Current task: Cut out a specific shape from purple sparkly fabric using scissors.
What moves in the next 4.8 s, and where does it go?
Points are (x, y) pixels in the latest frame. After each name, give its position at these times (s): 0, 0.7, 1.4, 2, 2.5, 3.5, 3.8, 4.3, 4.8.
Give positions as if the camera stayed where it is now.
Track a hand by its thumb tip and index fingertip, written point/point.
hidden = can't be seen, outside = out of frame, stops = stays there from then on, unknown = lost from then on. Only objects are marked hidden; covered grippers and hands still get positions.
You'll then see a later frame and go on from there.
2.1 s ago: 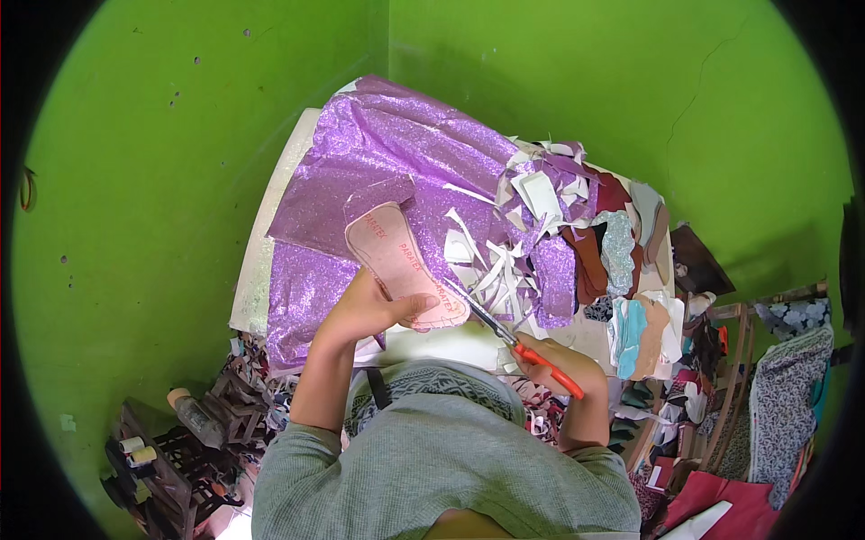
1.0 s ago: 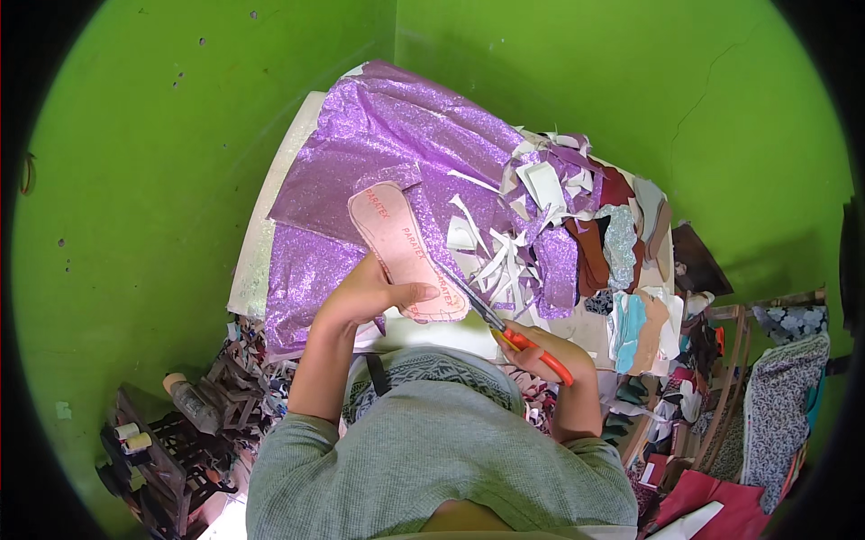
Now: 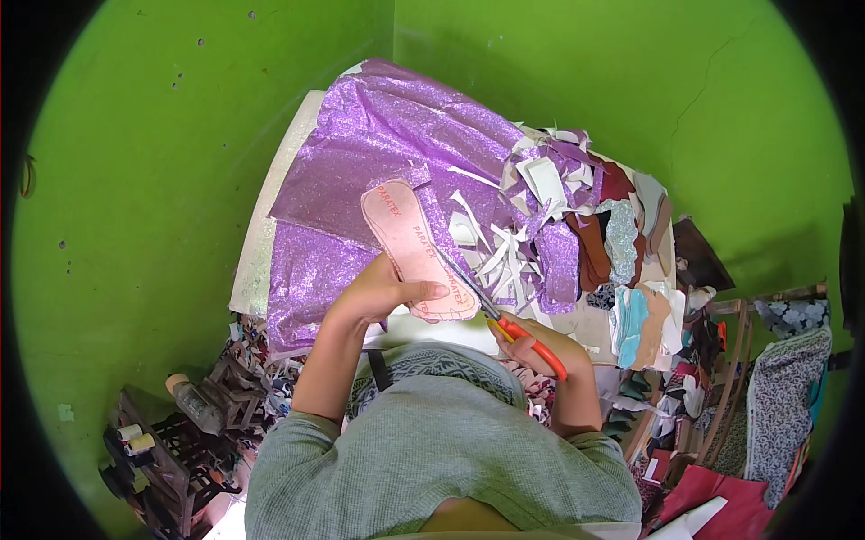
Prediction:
orange-handled scissors: (496, 316) (501, 308) (503, 303) (503, 302) (499, 300) (512, 301) (515, 307) (507, 298) (502, 292)
pink insole template with purple fabric piece: (415, 251) (428, 241) (434, 238) (433, 239) (434, 241) (446, 250) (451, 253) stops
left hand: (439, 293)/(437, 261) (451, 285)/(447, 252) (446, 255)/(431, 212) (449, 257)/(427, 213) (449, 259)/(419, 212) (462, 270)/(421, 217) (463, 272)/(426, 219) stops
right hand: (502, 328)/(500, 340) (513, 327)/(496, 338) (499, 331)/(484, 319) (515, 320)/(487, 323) (499, 318)/(487, 327) (518, 311)/(486, 327) (510, 308)/(476, 320) (503, 312)/(484, 327) (514, 320)/(475, 313)

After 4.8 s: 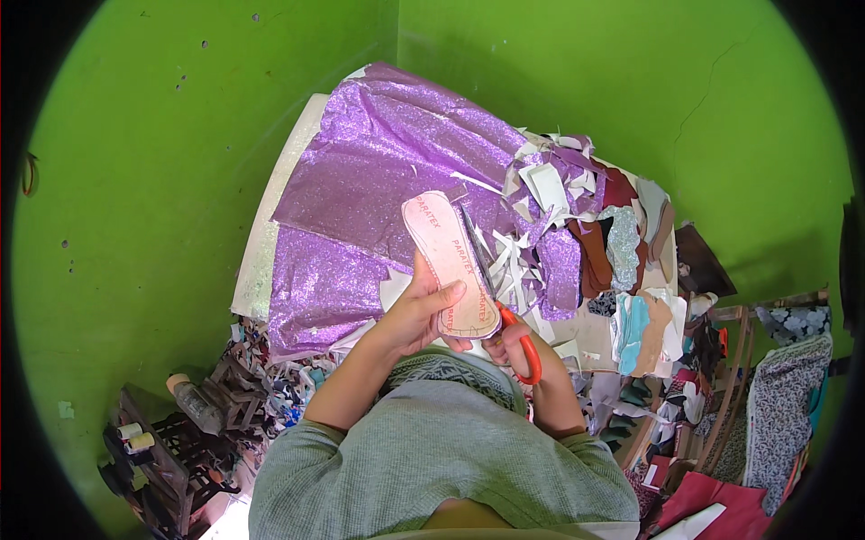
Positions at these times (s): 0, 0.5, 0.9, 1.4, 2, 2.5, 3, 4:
orange-handled scissors: (499, 305) (498, 305) (495, 297) (486, 281) (485, 312) stops
pink insole template with purple fabric piece: (450, 265) (454, 269) (447, 262) (415, 244) (419, 247) (433, 255) (446, 264) (455, 264)
left hand: (465, 282)/(431, 231) (465, 288)/(438, 233) (458, 280)/(428, 223) (430, 259)/(388, 215) (438, 264)/(387, 225) (430, 259)/(393, 225) (368, 247)/(414, 225) (399, 250)/(422, 240)
right hand: (513, 328)/(475, 321) (497, 323)/(474, 321) (501, 315)/(486, 322) (476, 303)/(496, 296) (479, 285)/(484, 276) (479, 273)/(481, 269) (493, 279)/(493, 273) (498, 277)/(502, 276)

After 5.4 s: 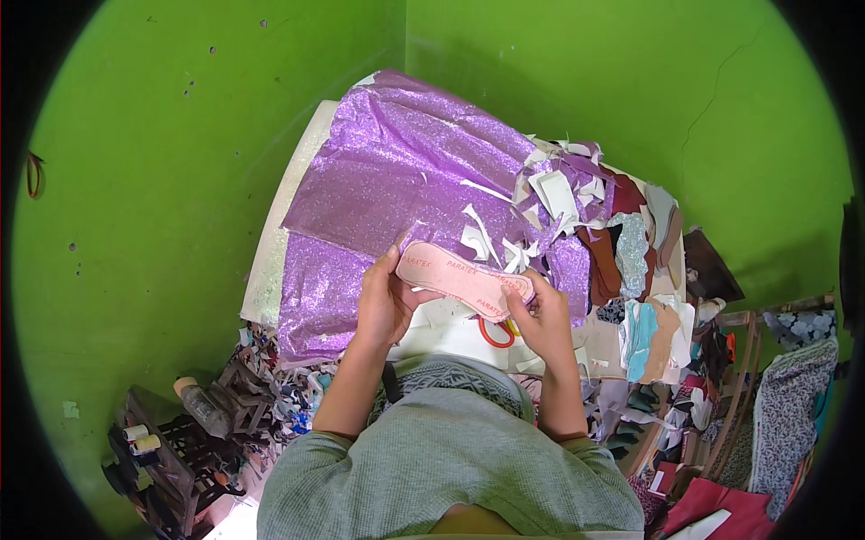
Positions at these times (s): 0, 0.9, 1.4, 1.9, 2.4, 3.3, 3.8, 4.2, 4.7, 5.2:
orange-handled scissors: (495, 325) (495, 325) (495, 325) (495, 325) (495, 325) (491, 305) (493, 299) (512, 290) (455, 320) (461, 332)
pink insole template with purple fabric piece: (464, 281) (462, 273) (457, 273) (453, 271) (433, 267) (424, 267) (411, 271) (396, 252) (391, 258) (400, 263)
left hand: (390, 248)/(424, 247) (409, 255)/(403, 226) (406, 258)/(411, 241) (431, 263)/(418, 242) (411, 256)/(402, 239) (407, 252)/(397, 233) (405, 251)/(404, 228) (384, 229)/(382, 205) (377, 234)/(377, 206) (388, 240)/(385, 211)
right hand: (508, 292)/(515, 286) (507, 287)/(511, 289) (503, 286)/(509, 289) (498, 285)/(501, 288) (497, 294)/(502, 293) (492, 320)/(507, 302) (488, 323)/(500, 307) (506, 321)/(493, 311) (473, 341)/(456, 344) (433, 329)/(433, 287)

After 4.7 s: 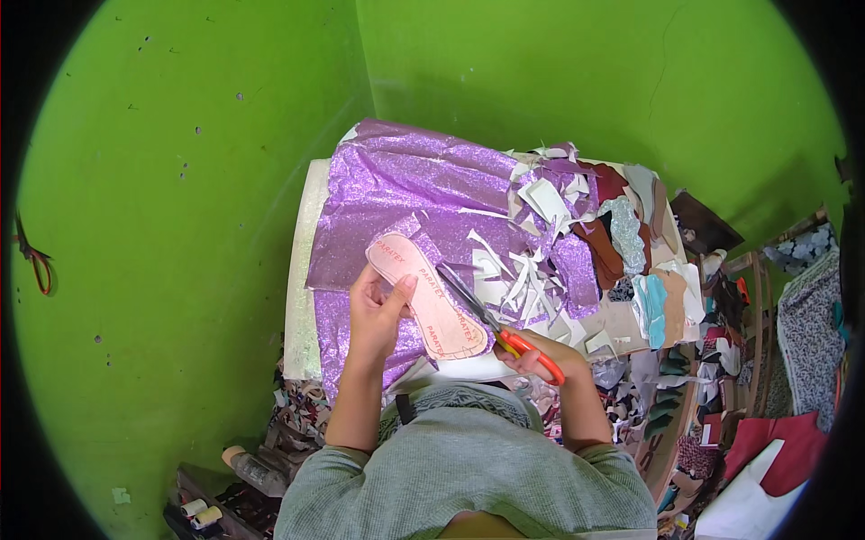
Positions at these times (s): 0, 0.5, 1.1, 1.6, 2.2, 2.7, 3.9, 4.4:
orange-handled scissors: (497, 331) (506, 340) (483, 309) (495, 320) (486, 316) (488, 321) (485, 319) (488, 314)
pink insole template with purple fabric piece: (427, 294) (435, 297) (439, 292) (443, 294) (443, 299) (444, 303) (452, 314) (447, 319)
left hand: (412, 277)/(404, 253) (421, 280)/(411, 256) (427, 274)/(417, 246) (427, 278)/(416, 250) (432, 284)/(421, 254) (433, 284)/(422, 253) (442, 295)/(438, 268) (440, 303)/(439, 273)
right hand: (509, 347)/(495, 354) (473, 346)/(463, 311) (503, 331)/(460, 313) (489, 335)/(463, 316) (504, 337)/(472, 330) (496, 346)/(479, 345) (495, 344)/(479, 343) (494, 344)/(490, 343)

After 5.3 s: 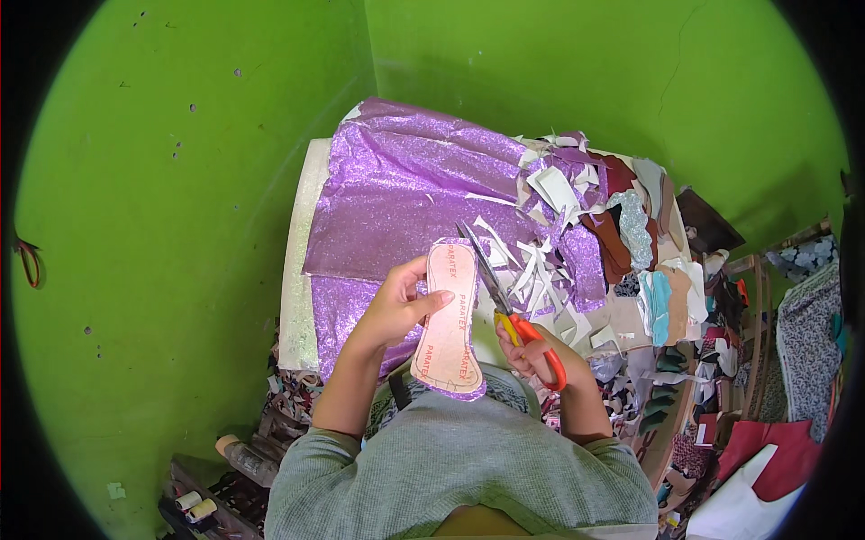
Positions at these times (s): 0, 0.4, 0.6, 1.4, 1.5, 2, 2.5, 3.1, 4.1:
orange-handled scissors: (507, 312) (512, 315) (515, 317) (518, 328) stops
pink insole template with purple fabric piece: (449, 319) (438, 322) (432, 325) (422, 328) (421, 328) (427, 326) (427, 328) (419, 330) (415, 332)
left hand: (450, 295)/(455, 264) (444, 300)/(452, 271) (442, 302)/(454, 273) (433, 308)/(452, 284) (436, 306)/(454, 283) (440, 304)/(457, 274) (441, 307)/(461, 281) (434, 309)/(457, 286) (431, 311)/(454, 293)
right hand: (515, 346)/(509, 348) (523, 348)/(516, 349) (517, 348)/(506, 341) (527, 361)/(509, 353) (529, 357)/(509, 352) (533, 352)/(512, 352) (532, 359)/(515, 352) (536, 357)/(520, 353) (530, 362)/(537, 358)

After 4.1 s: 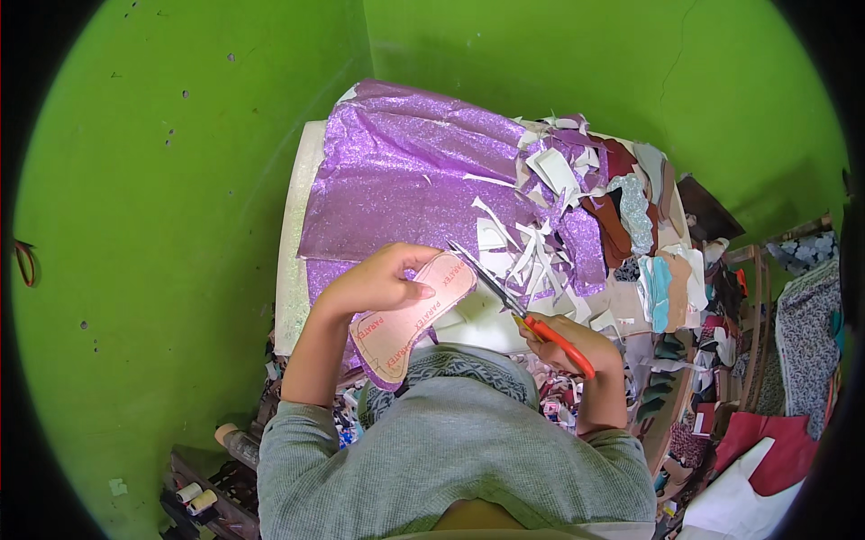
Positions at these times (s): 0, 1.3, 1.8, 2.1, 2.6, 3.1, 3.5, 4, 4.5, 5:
orange-handled scissors: (520, 312) (521, 315) (521, 316) (519, 313) (536, 297) (525, 299) (528, 297) (528, 307) stops
pink insole template with purple fabric piece: (411, 315) (409, 317) (409, 317) (410, 319) (412, 302) (420, 285) (422, 292) (417, 305) (419, 316) (419, 318)
left hand: (427, 293)/(451, 274) (425, 302)/(450, 281) (427, 302)/(451, 281) (425, 305)/(452, 284) (424, 284)/(443, 243) (431, 251)/(437, 235) (437, 256)/(435, 230) (441, 275)/(455, 243) (437, 290)/(447, 233) (438, 293)/(450, 237)
right hand: (530, 345)/(536, 342) (535, 362)/(553, 352) (533, 353)/(537, 345) (534, 359)/(550, 356) (545, 324)/(546, 326) (528, 329)/(533, 325) (533, 328)/(534, 321) (547, 333)/(534, 327) (542, 329)/(532, 331) (540, 335)/(540, 336)

